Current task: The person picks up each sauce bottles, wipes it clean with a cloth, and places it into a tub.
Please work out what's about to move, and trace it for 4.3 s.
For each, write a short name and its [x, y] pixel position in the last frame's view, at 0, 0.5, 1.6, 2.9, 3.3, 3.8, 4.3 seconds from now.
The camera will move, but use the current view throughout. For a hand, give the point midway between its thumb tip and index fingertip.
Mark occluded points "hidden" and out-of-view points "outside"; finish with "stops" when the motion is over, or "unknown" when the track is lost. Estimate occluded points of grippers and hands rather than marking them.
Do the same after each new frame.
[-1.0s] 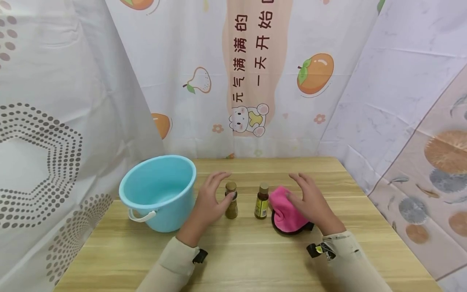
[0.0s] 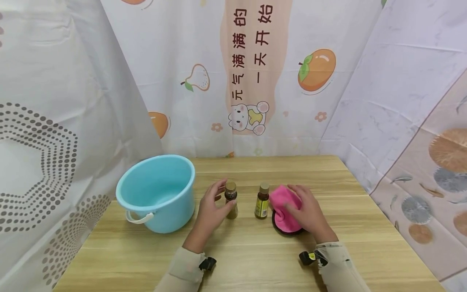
pink cloth with black trim: [286, 210] [284, 211] [283, 231] [255, 229] [252, 224] [251, 224] [251, 230]
right hand: [286, 196] [280, 205] [274, 228] [249, 217] [249, 210] [246, 211] [246, 216]

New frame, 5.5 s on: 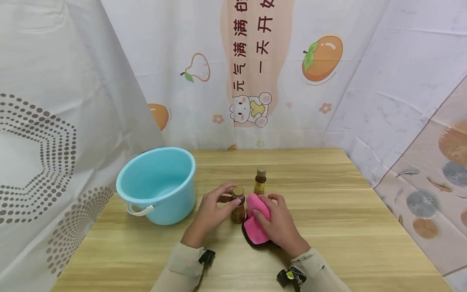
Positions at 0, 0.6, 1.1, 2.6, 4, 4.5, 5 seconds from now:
right hand: [254, 205] [248, 209] [247, 211] [245, 210] [246, 212] [248, 208] [249, 208]

